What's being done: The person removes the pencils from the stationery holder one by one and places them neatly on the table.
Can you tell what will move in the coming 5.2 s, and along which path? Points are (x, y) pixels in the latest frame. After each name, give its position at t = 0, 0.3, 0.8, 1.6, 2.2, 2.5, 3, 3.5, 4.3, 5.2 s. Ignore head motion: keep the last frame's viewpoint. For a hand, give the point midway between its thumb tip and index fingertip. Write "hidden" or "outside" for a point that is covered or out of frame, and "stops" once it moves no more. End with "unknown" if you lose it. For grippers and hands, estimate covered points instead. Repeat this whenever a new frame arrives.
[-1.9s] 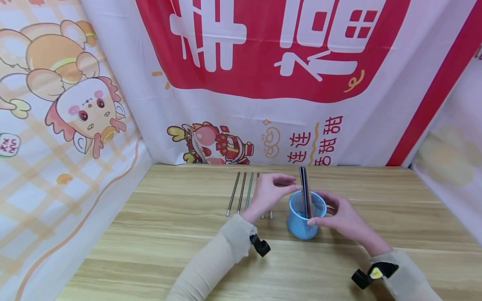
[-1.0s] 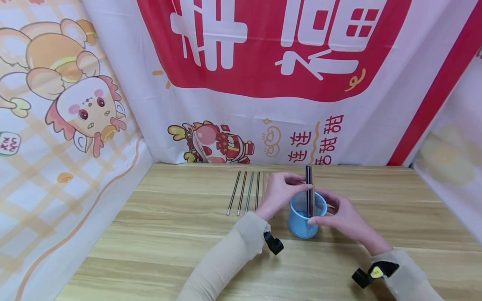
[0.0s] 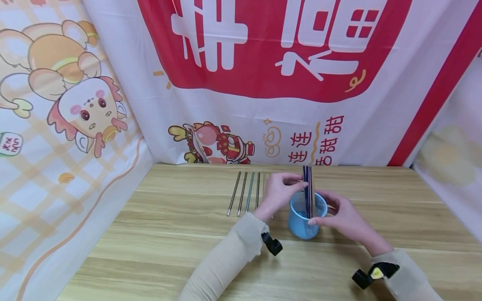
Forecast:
dark blue pencil: (306, 191) (303, 189) (298, 186) (275, 164) (248, 162) (238, 167) (224, 176) (221, 183) (223, 188) (224, 189)
left hand: (302, 180) (299, 177) (292, 170) (263, 147) (236, 144) (227, 151) (218, 160) (218, 165) (222, 171) (225, 177)

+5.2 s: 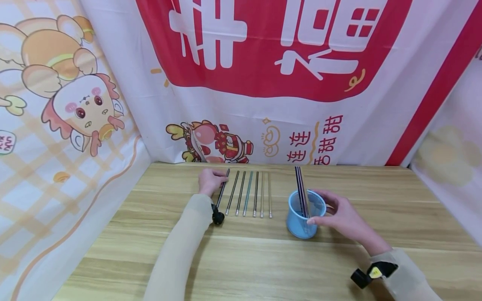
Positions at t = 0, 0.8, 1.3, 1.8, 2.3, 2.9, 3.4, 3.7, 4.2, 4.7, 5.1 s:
left hand: (224, 177) (225, 178) (226, 178) (226, 177) (231, 162) (258, 160) (277, 170) (285, 177) (295, 184) stops

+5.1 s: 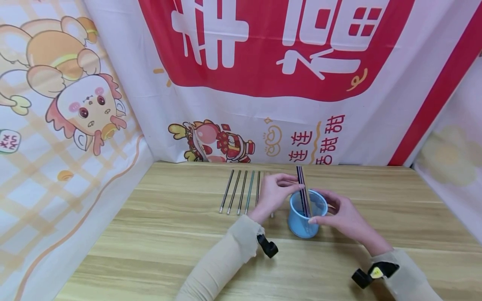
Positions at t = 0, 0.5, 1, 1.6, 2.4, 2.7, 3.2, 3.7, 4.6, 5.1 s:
dark blue pencil: (301, 191) (300, 190) (299, 189) (294, 185) (282, 171) (277, 165) (259, 163) (239, 167) (218, 174) (217, 184)
left hand: (297, 182) (295, 180) (293, 179) (287, 172) (271, 154) (266, 149) (251, 147) (233, 149) (218, 156) (217, 170)

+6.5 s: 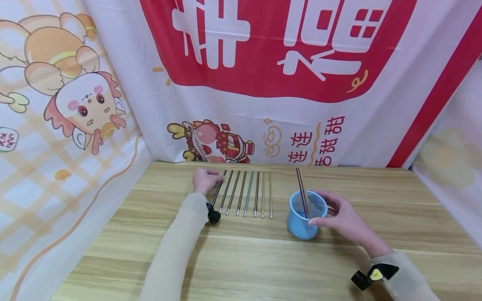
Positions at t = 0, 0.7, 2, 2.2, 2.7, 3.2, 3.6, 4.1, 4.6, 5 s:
red striped pencil: (302, 193) (302, 193) (302, 193) (302, 193) (302, 193) (303, 194) (303, 193) (299, 190) (289, 184) (270, 172)
left hand: (218, 175) (238, 157) (290, 178) (294, 179) (295, 180) (296, 180) (297, 180) (292, 173) (279, 163) (255, 152)

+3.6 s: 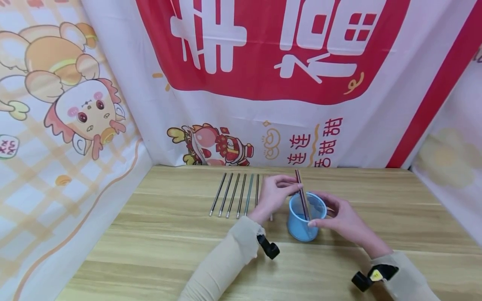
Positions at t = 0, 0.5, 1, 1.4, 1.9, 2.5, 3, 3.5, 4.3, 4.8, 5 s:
red striped pencil: (302, 195) (298, 192) (287, 186) (268, 174) (234, 168) (209, 177) (204, 180) (208, 186) (209, 191) stops
left hand: (295, 182) (290, 175) (277, 165) (254, 155) (223, 150) (206, 156) (203, 162) (207, 169) (211, 181) (211, 176) (213, 168)

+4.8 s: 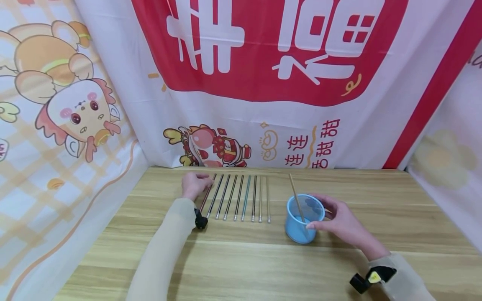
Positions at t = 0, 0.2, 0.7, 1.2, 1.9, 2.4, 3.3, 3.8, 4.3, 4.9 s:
tan wooden pencil: (297, 198) (297, 198) (297, 198) (297, 198) (297, 198) (299, 200) (269, 173) (226, 166) (205, 173) (196, 182)
left hand: (208, 178) (211, 169) (246, 172) (273, 189) (291, 192) (293, 190) (258, 159) (220, 154) (203, 157) (196, 168)

